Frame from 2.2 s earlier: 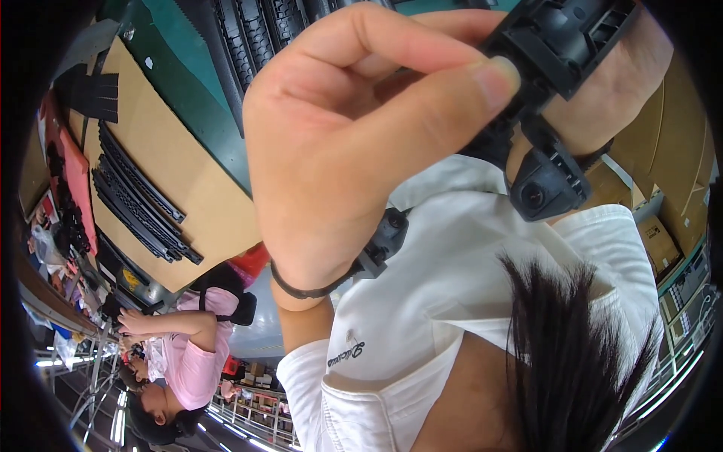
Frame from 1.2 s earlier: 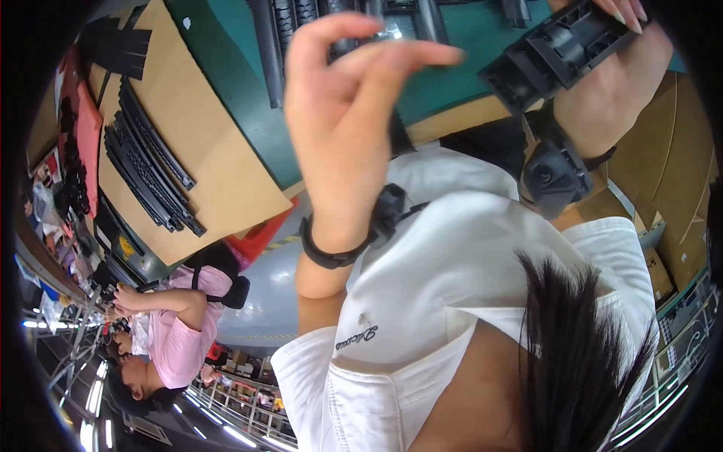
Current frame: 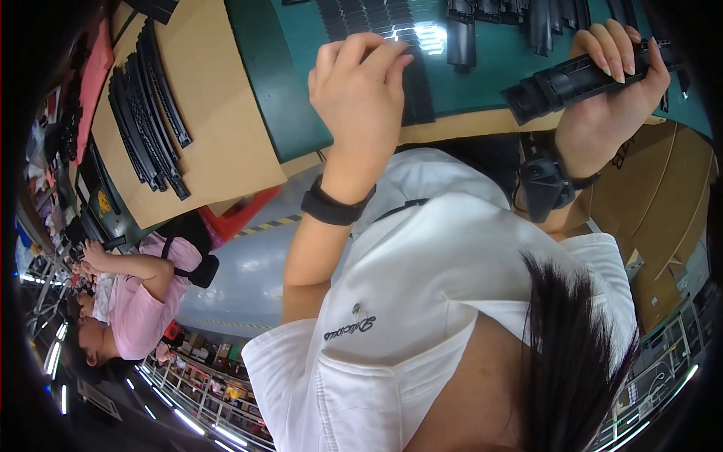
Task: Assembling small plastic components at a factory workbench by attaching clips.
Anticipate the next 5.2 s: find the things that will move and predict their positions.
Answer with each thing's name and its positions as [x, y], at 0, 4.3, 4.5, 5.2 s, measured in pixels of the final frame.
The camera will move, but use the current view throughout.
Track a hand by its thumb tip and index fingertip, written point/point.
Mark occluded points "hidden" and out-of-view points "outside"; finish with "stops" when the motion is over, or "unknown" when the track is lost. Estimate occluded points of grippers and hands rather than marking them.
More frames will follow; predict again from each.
bunch of curved black plastic strips: [593, 75] [558, 86] [568, 87] [561, 80]
left hand: [402, 59]/[398, 51] [503, 111]/outside [514, 100]/outside [542, 103]/outside

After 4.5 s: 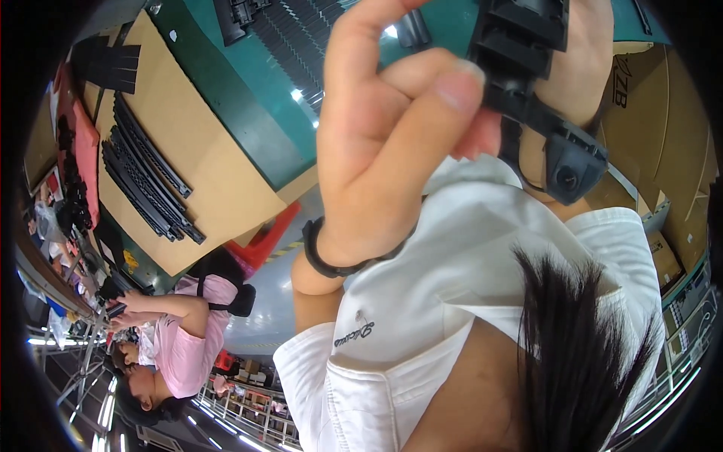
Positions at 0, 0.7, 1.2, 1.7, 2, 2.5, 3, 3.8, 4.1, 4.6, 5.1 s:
bunch of curved black plastic strips: [517, 36] [505, 30] [504, 19] outside [335, 155] [166, 54] [135, 162] hidden hidden hidden hidden
curved black plastic strip: hidden hidden hidden hidden hidden hidden hidden outside outside [365, 18] [368, 56]
curved black plastic strip: hidden hidden hidden hidden hidden hidden hidden hidden outside [330, 14] [322, 15]
left hand: [435, 82]/outside [469, 72]/outside [507, 91]/outside [395, 51]/outside [200, 85]/outside [271, 142]/[185, 157] [175, 177]/[164, 178] [256, 47]/[185, 34] outside [325, 52]/[376, 45] [290, 23]/[388, 34]

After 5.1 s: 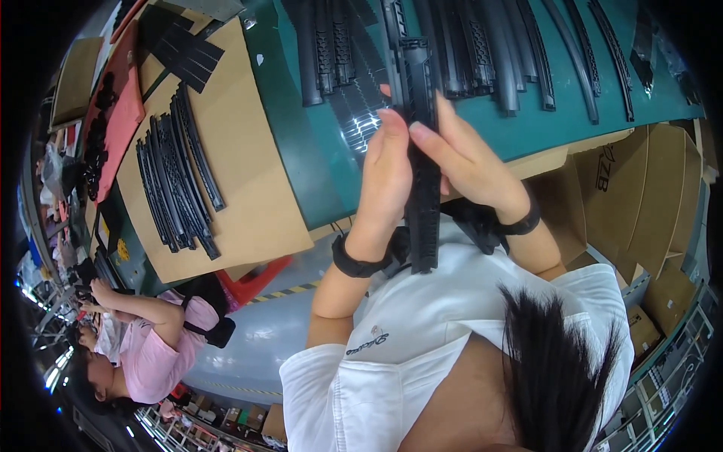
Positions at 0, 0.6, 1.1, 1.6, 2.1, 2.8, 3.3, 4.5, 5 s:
curved black plastic strip: [423, 141] [445, 123] [500, 136] [480, 125] [449, 140] [446, 170] [530, 156] [501, 141] [523, 123]
curved black plastic strip: [400, 102] [427, 116] [482, 127] [355, 199] [380, 121] [432, 155] [523, 147] [501, 120] [528, 97]
left hand: [383, 102]/[437, 128] [425, 125]/[453, 146] [437, 198]/[449, 180] [286, 174]/[265, 154] [416, 143]/[418, 122] [462, 175]/[463, 206] [422, 150]/[413, 140] [398, 135]/[396, 127] [495, 108]/[494, 95]
right hand: [417, 128]/[396, 106] [456, 72]/[421, 48] [572, 26]/[551, 16] [437, 95]/[399, 65] [433, 84]/[404, 68] [421, 135]/[412, 71] [545, 116]/[538, 100] [476, 133]/[473, 120] [477, 132]/[485, 90]

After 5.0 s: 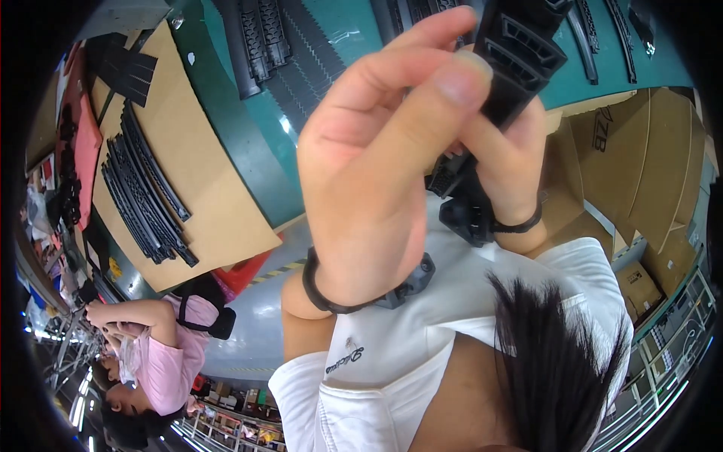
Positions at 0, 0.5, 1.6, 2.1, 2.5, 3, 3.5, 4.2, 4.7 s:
curved black plastic strip: [505, 96] [522, 104] [511, 104] [493, 112] [499, 105] [489, 113] [494, 104] [512, 115] [515, 118]
curved black plastic strip: [511, 56] [530, 53] [519, 55] [491, 86] [498, 77] [488, 81] [496, 72] [517, 48] [521, 52]
left hand: [452, 80]/[454, 58] [470, 89]/[496, 65] [455, 65]/[476, 43] [360, 122]/[371, 116] [364, 116]/[371, 112] [372, 116]/[379, 112] [362, 96]/[366, 93] [473, 72]/[500, 50] [472, 74]/[494, 41]
right hand: [439, 109]/[447, 49] [442, 109]/[459, 45] [445, 107]/[454, 57] [450, 102]/[453, 84] [454, 100]/[459, 85] [445, 104]/[447, 90] [444, 98]/[447, 75] [425, 122]/[445, 43] [421, 130]/[442, 54]

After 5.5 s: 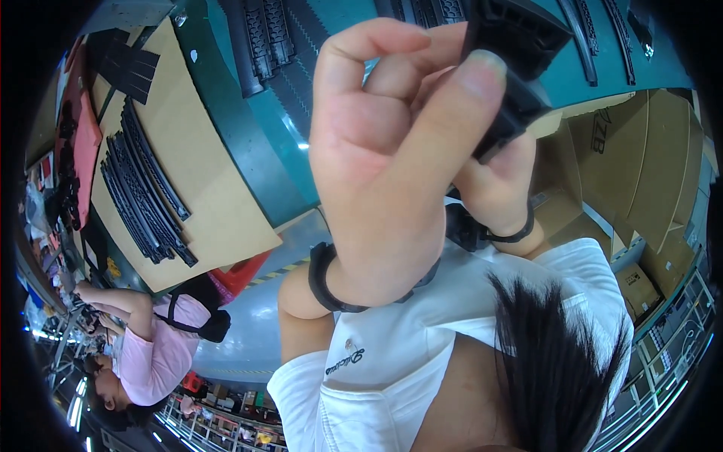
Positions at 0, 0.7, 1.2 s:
curved black plastic strip: [513, 62] [527, 72] [523, 60]
left hand: [452, 65]/[464, 35] [463, 108]/[456, 70] [449, 95]/[429, 52]
right hand: [414, 137]/[433, 73] [416, 151]/[444, 70] [418, 145]/[439, 68]

